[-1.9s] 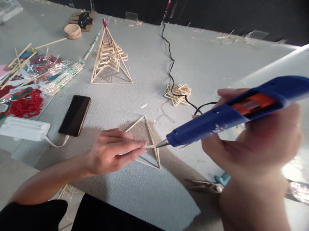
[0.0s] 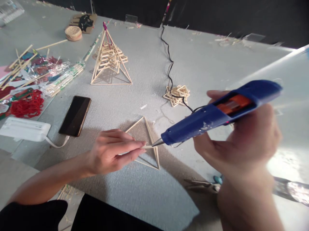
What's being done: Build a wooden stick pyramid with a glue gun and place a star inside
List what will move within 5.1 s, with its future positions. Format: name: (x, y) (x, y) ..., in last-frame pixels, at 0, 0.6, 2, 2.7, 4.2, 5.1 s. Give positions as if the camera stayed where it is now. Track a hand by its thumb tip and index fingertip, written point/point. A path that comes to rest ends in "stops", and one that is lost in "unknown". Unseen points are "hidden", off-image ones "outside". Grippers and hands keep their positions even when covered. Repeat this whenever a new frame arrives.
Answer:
blue hot glue gun: (221, 113) (222, 111) (200, 112) (192, 112) (183, 104) (178, 113)
right hand: (194, 120)/(206, 93) (195, 120)/(207, 95) (187, 121)/(191, 101) (184, 123)/(184, 108) (178, 116)/(189, 115) (176, 122)/(185, 121)

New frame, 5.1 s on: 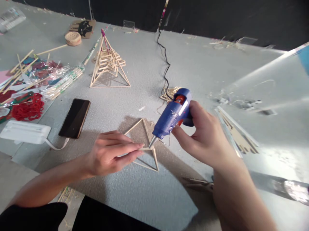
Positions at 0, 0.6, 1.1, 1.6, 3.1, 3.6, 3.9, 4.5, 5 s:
blue hot glue gun: (174, 114) (175, 114) (179, 118) (189, 116) hidden (229, 119) (205, 126) (186, 132) (193, 130)
wooden stick pyramid frame: (143, 147) (143, 147) (144, 147) (144, 147) (145, 149) (145, 149) (143, 149) (135, 150) (135, 150)
left hand: (141, 150)/(143, 151) (141, 150)/(143, 150) (141, 151)/(145, 149) (142, 152)/(145, 151) (141, 153)/(143, 151) (142, 153)/(144, 151) (139, 155)/(144, 148) (108, 122)/(120, 123) (138, 177)/(155, 154)
right hand: (172, 124)/(180, 122) (173, 124)/(180, 123) (176, 126)/(183, 124) (185, 125)/(190, 121) unknown

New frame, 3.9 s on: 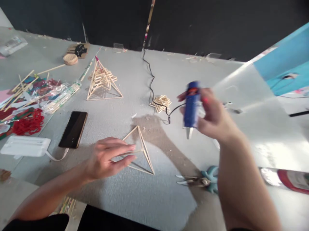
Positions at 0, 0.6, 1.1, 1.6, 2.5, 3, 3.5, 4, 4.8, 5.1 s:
blue hot glue gun: (181, 128) (173, 134) (173, 132) stops
wooden stick pyramid frame: (138, 153) (131, 154) (131, 154) (132, 154) (136, 151) stops
left hand: (133, 156)/(136, 149) (106, 130)/(116, 130) (131, 169)/(141, 150) (131, 163)/(143, 151) (133, 151)/(141, 149) (133, 153)/(141, 149) (135, 153)/(141, 151) (135, 153)/(143, 151) (135, 153)/(139, 152) (135, 153)/(139, 153)

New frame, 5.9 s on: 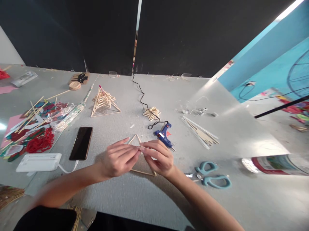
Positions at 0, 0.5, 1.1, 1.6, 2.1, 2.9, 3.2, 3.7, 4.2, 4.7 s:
left hand: (138, 152)/(140, 152) (138, 153)/(140, 152) (137, 153)/(140, 152) (139, 152)/(142, 153) (140, 153)/(143, 152) (141, 153)/(143, 154) (142, 153)/(144, 153) (143, 150)/(145, 160) stops
right hand: (147, 152)/(142, 149) (145, 152)/(148, 144) (143, 150)/(141, 150) (141, 148)/(140, 145) (151, 147)/(144, 144) (149, 156)/(142, 152) (156, 154)/(147, 147) (154, 152)/(145, 151) (144, 151)/(144, 151) (143, 151)/(142, 151)

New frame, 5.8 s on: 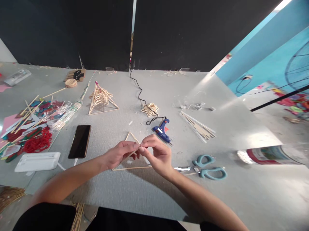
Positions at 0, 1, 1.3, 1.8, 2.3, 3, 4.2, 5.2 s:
wooden stick pyramid frame: (134, 155) (137, 159) (138, 160) (138, 166) (146, 143) (130, 149) stops
layered wooden stick star: (150, 110) (150, 110) (150, 110) (150, 110) (150, 110) (150, 110) (153, 119) (124, 159)
right hand: (140, 149)/(140, 148) (267, 171)/(256, 193) (191, 171)/(198, 183) (160, 166)/(157, 166) (175, 155)/(172, 157) (152, 108)/(153, 103) (159, 118)/(157, 109) (133, 165)/(129, 155)

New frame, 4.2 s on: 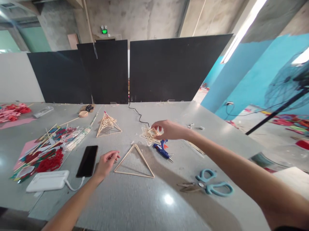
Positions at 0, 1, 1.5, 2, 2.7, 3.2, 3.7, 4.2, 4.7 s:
wooden stick pyramid frame: (135, 164) (135, 164) (135, 164) (139, 158) (137, 166) (137, 167) (134, 170) (136, 167) (138, 162)
layered wooden stick star: (151, 134) (129, 171) (132, 169) (135, 166) (131, 163) (129, 162) (129, 161) (126, 161) (134, 151)
left hand: (117, 154)/(120, 155) (124, 166)/(128, 159) (127, 177)/(128, 157) (131, 171)/(130, 152) (127, 176)/(123, 147) (124, 176)/(121, 150) (126, 172)/(121, 148) (124, 170)/(125, 145) (131, 159)/(128, 136)
right hand: (155, 133)/(152, 127) (138, 177)/(134, 168) (144, 168)/(142, 167) (150, 162)/(147, 158) (139, 170)/(128, 157) (135, 167)/(128, 159) (134, 166)/(128, 156) (133, 165)/(129, 155) (149, 151)/(146, 144)

